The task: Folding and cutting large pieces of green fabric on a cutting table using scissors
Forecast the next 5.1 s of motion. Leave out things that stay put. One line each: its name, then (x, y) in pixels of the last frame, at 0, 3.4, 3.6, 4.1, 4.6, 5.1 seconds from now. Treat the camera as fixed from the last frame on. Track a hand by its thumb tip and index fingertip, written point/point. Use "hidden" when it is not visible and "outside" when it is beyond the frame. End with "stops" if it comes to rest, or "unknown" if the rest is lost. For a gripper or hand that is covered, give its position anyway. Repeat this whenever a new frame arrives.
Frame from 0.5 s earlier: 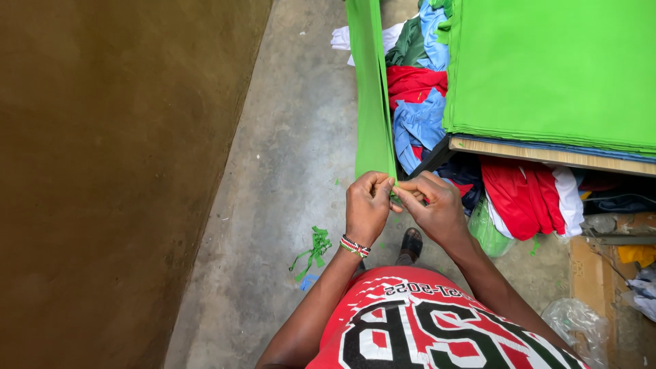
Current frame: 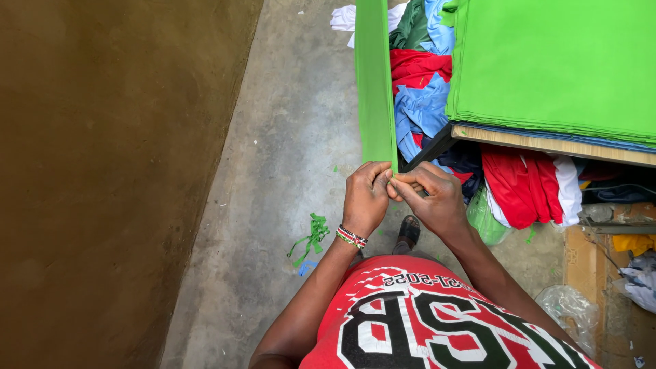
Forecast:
green fabric sheet: (375, 82) outside outside outside outside outside
right hand: (397, 181)/(396, 176) outside outside outside outside outside

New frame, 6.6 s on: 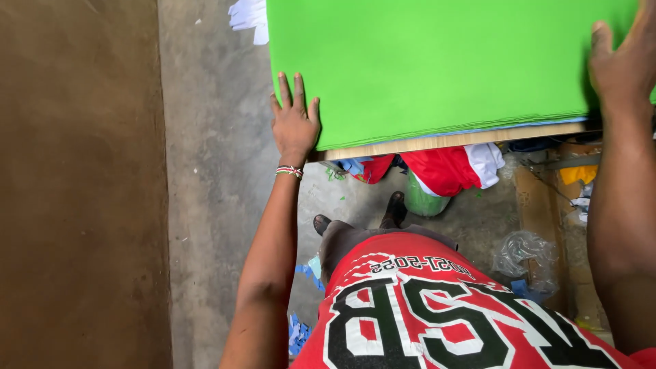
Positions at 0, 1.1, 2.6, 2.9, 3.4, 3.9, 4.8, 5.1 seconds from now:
black-handled scissors: hidden outside (570, 95) (636, 113) (561, 133) (472, 147) (462, 139) (468, 138)
left hand: (314, 101)/(295, 77) (318, 98)/(299, 76) (318, 147)/(323, 153) (319, 144)/(323, 159) (316, 159)/(321, 166) (365, 153)/(364, 152) (372, 155)/(372, 155) (372, 158)/(371, 157)
right hand: (597, 32)/(641, 1) (654, 114)/outside (554, 122)/(564, 133) (606, 126)/(607, 144) (559, 165)/(568, 173) (500, 171)/(503, 160) (492, 157)/(498, 147) (498, 155)/(504, 146)

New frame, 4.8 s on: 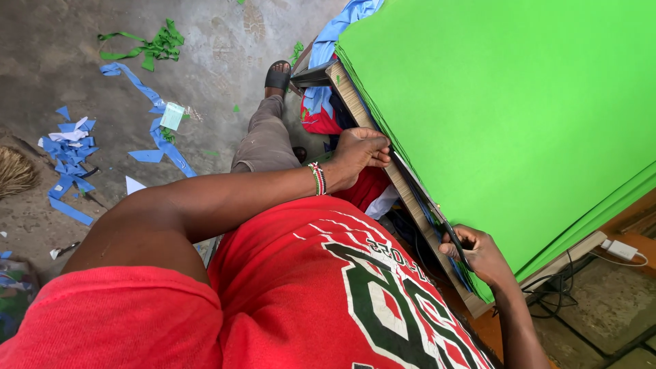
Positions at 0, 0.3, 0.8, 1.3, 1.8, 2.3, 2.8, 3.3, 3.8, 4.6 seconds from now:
black-handled scissors: (440, 215) (442, 218) (442, 217) (441, 215) (441, 212) (427, 187) (418, 173) (415, 183) (443, 228) (432, 209)
left hand: (389, 143)/(387, 142) (387, 146)/(385, 141) (387, 144)/(385, 141) (386, 140)/(384, 136) (388, 135)/(385, 135) (387, 138)/(385, 137) (389, 148)/(388, 145) (387, 174)/(386, 171) (389, 150)/(388, 146) (387, 145)/(388, 143)
right hand: (439, 248)/(445, 245) (442, 251)/(447, 248) (440, 250)/(445, 246) (441, 249)/(446, 244) (439, 243)/(443, 237) (422, 220)/(434, 224) (416, 207)/(430, 214) (412, 214)/(433, 227) (439, 256)/(447, 259) (428, 235)/(437, 242)

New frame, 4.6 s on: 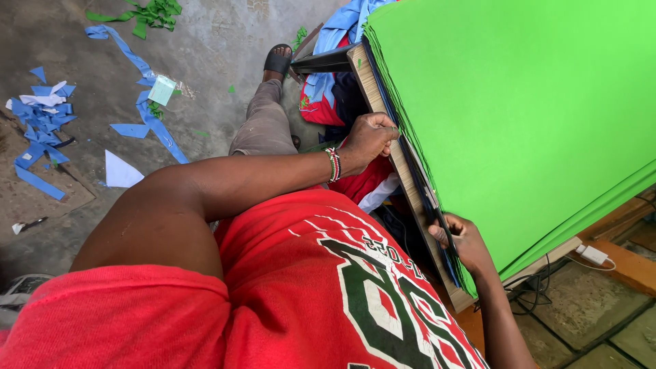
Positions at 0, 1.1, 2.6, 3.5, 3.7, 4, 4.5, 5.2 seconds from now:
black-handled scissors: (435, 203) (441, 216) (445, 225) (446, 222) (447, 223) (447, 221) (448, 220) (441, 200)
left hand: (396, 135)/(398, 133) (408, 138)/(405, 135) (408, 145)/(407, 142) (413, 148)/(409, 146) (414, 148)/(411, 147) (413, 151)/(410, 150) stops
right hand: (429, 228)/(436, 235) (436, 245)/(439, 244) (438, 255)/(443, 254) (443, 252)/(448, 254) (443, 253)/(448, 253) (443, 252)/(448, 251) (443, 251)/(448, 248) (432, 230)/(448, 242)

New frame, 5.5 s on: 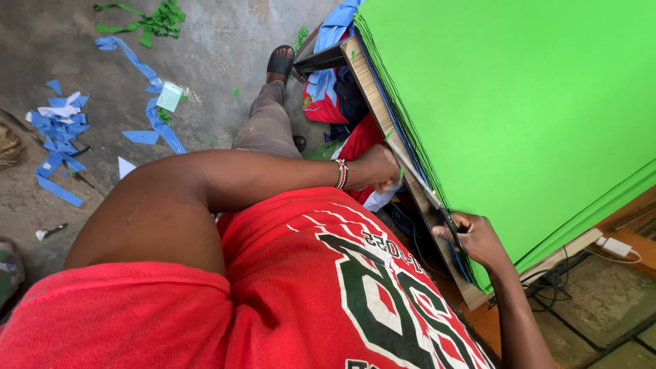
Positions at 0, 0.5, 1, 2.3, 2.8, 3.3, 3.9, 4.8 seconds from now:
black-handled scissors: (435, 200) (453, 222) (502, 280) hidden hidden hidden hidden hidden
left hand: (403, 174)/(397, 175) (434, 101)/(439, 87) (457, 158)/(492, 122) (463, 9)/outside (433, 13)/outside outside outside outside
right hand: (434, 231)/(451, 240) (434, 254)/(434, 249) (479, 287)/(475, 281) (407, 266)/(410, 266) (326, 157)/(326, 154) (428, 47)/(429, 43) outside (226, 68)/(234, 64)

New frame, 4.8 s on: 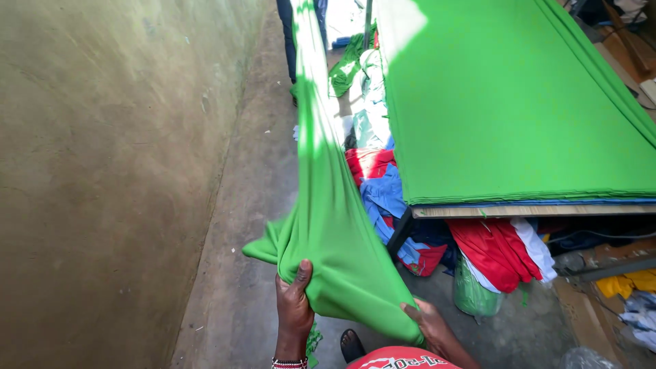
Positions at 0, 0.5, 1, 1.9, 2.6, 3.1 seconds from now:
green fabric sheet: (333, 210) (331, 193) (340, 189) (337, 168) (342, 171) (351, 157)
left hand: (302, 261)/(296, 241) (297, 250)/(292, 237) (331, 238)/(323, 234) (354, 229)/(353, 227) (327, 240)/(324, 240) (368, 244)/(372, 244)
right hand: (404, 300)/(399, 296) (426, 305)/(420, 311) (404, 291)/(409, 298) (378, 250)/(387, 250) (404, 239)/(406, 240) (387, 258)/(390, 257)

